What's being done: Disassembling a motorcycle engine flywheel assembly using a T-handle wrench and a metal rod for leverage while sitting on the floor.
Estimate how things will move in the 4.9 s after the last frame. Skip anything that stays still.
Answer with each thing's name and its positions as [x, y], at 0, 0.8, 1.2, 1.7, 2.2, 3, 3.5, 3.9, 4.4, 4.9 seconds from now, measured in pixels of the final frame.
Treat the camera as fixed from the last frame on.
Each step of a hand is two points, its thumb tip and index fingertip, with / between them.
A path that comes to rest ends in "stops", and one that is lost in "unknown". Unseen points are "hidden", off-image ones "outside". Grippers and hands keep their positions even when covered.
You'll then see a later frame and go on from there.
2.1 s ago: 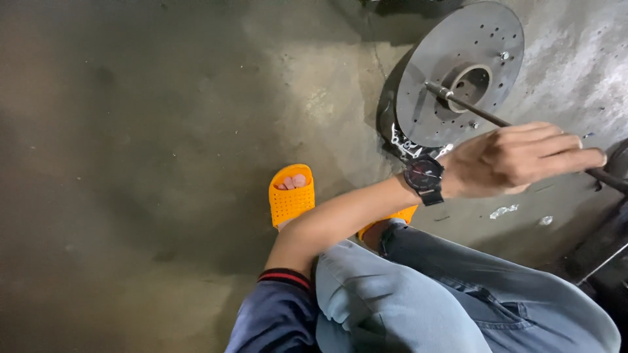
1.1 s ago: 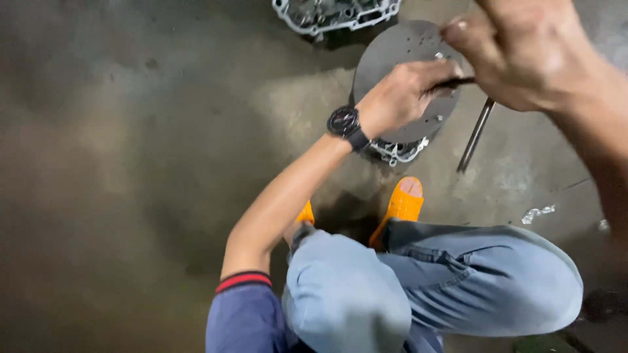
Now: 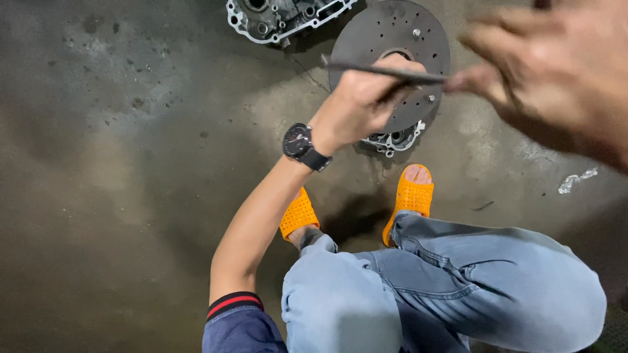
T-handle socket wrench: [412, 80] [394, 72] [404, 64] [419, 53] [340, 40] [233, 135] [243, 135] [255, 135] [253, 137] [255, 141]
short silver bolt: hidden hidden hidden hidden [455, 59] [464, 68] [451, 68] stops
left hand: [412, 94]/[424, 77] [392, 76]/[416, 55] [375, 93]/[380, 83] [404, 83]/[424, 62] [371, 44]/[387, 45] [238, 138]/[234, 134] [245, 144]/[240, 143] [256, 147]/[253, 145] [256, 150]/[252, 151] [256, 154]/[253, 151]
right hand: [452, 76]/[473, 37] [391, 185]/[402, 122] [462, 42]/[459, 30] [406, 130]/[416, 92] [470, 56]/[468, 57] [463, 70]/[473, 72] [419, 97]/[422, 101] [401, 32]/[415, 33] [418, 31]/[415, 15] [411, 39]/[415, 15]

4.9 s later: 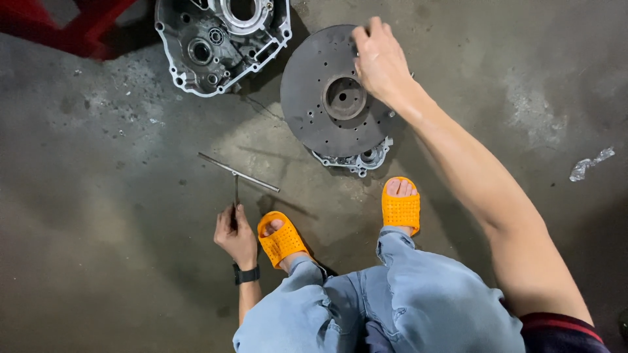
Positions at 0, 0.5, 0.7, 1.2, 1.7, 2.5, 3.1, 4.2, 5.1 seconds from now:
short silver bolt: [358, 53] [360, 56] [360, 56] [361, 59] [361, 62] [358, 64] [357, 68] [357, 66] [303, 127]
right hand: [362, 60]/[358, 37] [357, 63]/[364, 41] [368, 58]/[361, 50] [355, 52]/[376, 41] [355, 67]/[363, 49] [357, 61]/[367, 52] [361, 72]/[355, 62] [360, 70]/[356, 62] [305, 128]/[305, 125]

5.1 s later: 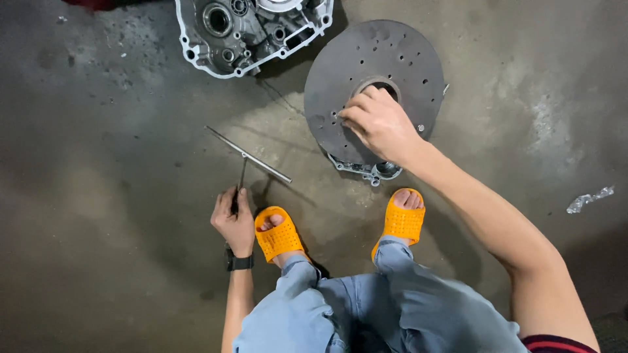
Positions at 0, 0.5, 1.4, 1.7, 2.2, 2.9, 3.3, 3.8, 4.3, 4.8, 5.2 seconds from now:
T-handle socket wrench: [241, 179] [240, 181] [241, 180] [240, 180] [231, 170] [234, 163] [233, 168] [219, 173] [188, 153] [245, 129] [345, 107]
short silver bolt: [446, 88] [446, 88] [446, 88] [446, 88] [446, 88] [490, 56] [419, 36] [419, 31] [402, 35] [460, 37] hidden
short silver bolt: [339, 116] [334, 115] hidden hidden [349, 88] stops
left hand: [238, 187]/[239, 189] [237, 188]/[239, 187] [244, 193]/[239, 189] [244, 194]/[238, 190] [237, 183]/[232, 181] [241, 175]/[240, 174] [240, 178]/[239, 178] [227, 182]/[224, 180] [205, 167]/[201, 161] [266, 128]/[262, 107] [334, 104]/[350, 83]
right hand: [341, 117]/[342, 114] [329, 109]/[344, 118] [341, 103]/[350, 101] [342, 103]/[346, 96] [413, 70]/[413, 58] [492, 54]/[499, 38] [431, 36]/[432, 27] [424, 43]/[420, 31] [416, 48]/[406, 34] [444, 26]/[452, 11] [409, 121]/[354, 100]

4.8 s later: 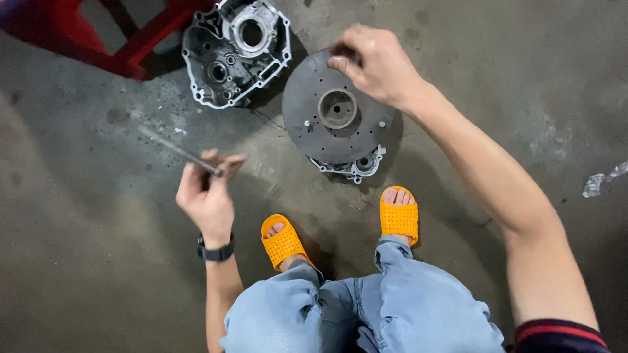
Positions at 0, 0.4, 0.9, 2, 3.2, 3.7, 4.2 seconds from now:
T-handle socket wrench: [208, 169] [258, 134] [257, 123] [264, 133] [229, 110] [250, 134] hidden
short silver bolt: [343, 65] hidden hidden hidden [374, 61] [374, 61] [354, 64]
left hand: [226, 165]/[216, 151] [271, 136]/[274, 119] [266, 130]/[269, 122] [278, 135]/[275, 124] [320, 285]/[325, 278] [290, 278]/[279, 237] unknown
right hand: [332, 61]/[334, 50] [276, 129]/[228, 125] [270, 123]/[243, 119] [266, 124]/[255, 120] [240, 184]/[211, 114] [281, 149]/[268, 123] [356, 63]/[359, 54]

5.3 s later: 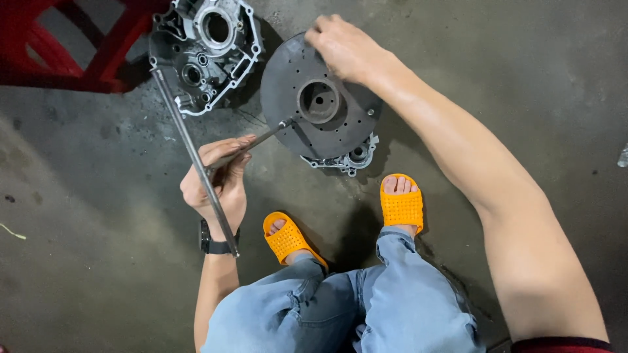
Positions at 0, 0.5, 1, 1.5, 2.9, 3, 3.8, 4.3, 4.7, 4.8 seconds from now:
T-handle socket wrench: [234, 155] [229, 165] [236, 178] [159, 228] [226, 202] stops
round perforated metal plate: [320, 98] [320, 98] [320, 98] [320, 98] [320, 98] [315, 100] [324, 103] [328, 108] [328, 100] [328, 100]
short silver bolt: hidden hidden [375, 16] [410, 63] [410, 63] [410, 63] hidden hidden hidden hidden
short silver bolt: [289, 122] [289, 122] [289, 122] [273, 137] [353, 49] [356, 51] [352, 48] hidden hidden hidden
left hand: [250, 151]/[238, 148] [249, 161]/[237, 156] [246, 170]/[240, 160] [151, 233]/[147, 223] [234, 153]/[228, 145] [245, 144]/[241, 137] [253, 149]/[248, 143] [256, 155]/[250, 153] [246, 146]/[241, 146] [246, 145]/[242, 145]
right hand: [327, 57]/[320, 46] [323, 61]/[322, 51] [358, 25]/[360, 17] [277, 130]/[272, 129] [343, 48]/[345, 46] [347, 57]/[345, 48] [332, 53]/[338, 49] [336, 57]/[340, 54] stops

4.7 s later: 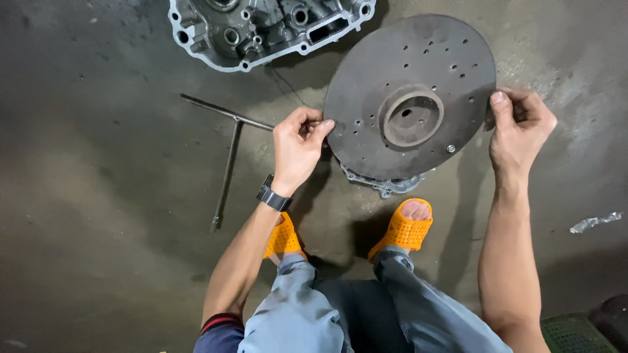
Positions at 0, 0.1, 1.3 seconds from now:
round perforated metal plate: [410, 100] [410, 100] [424, 99]
left hand: [328, 127]/[323, 125] [328, 125]/[323, 123] [327, 120]/[321, 110]

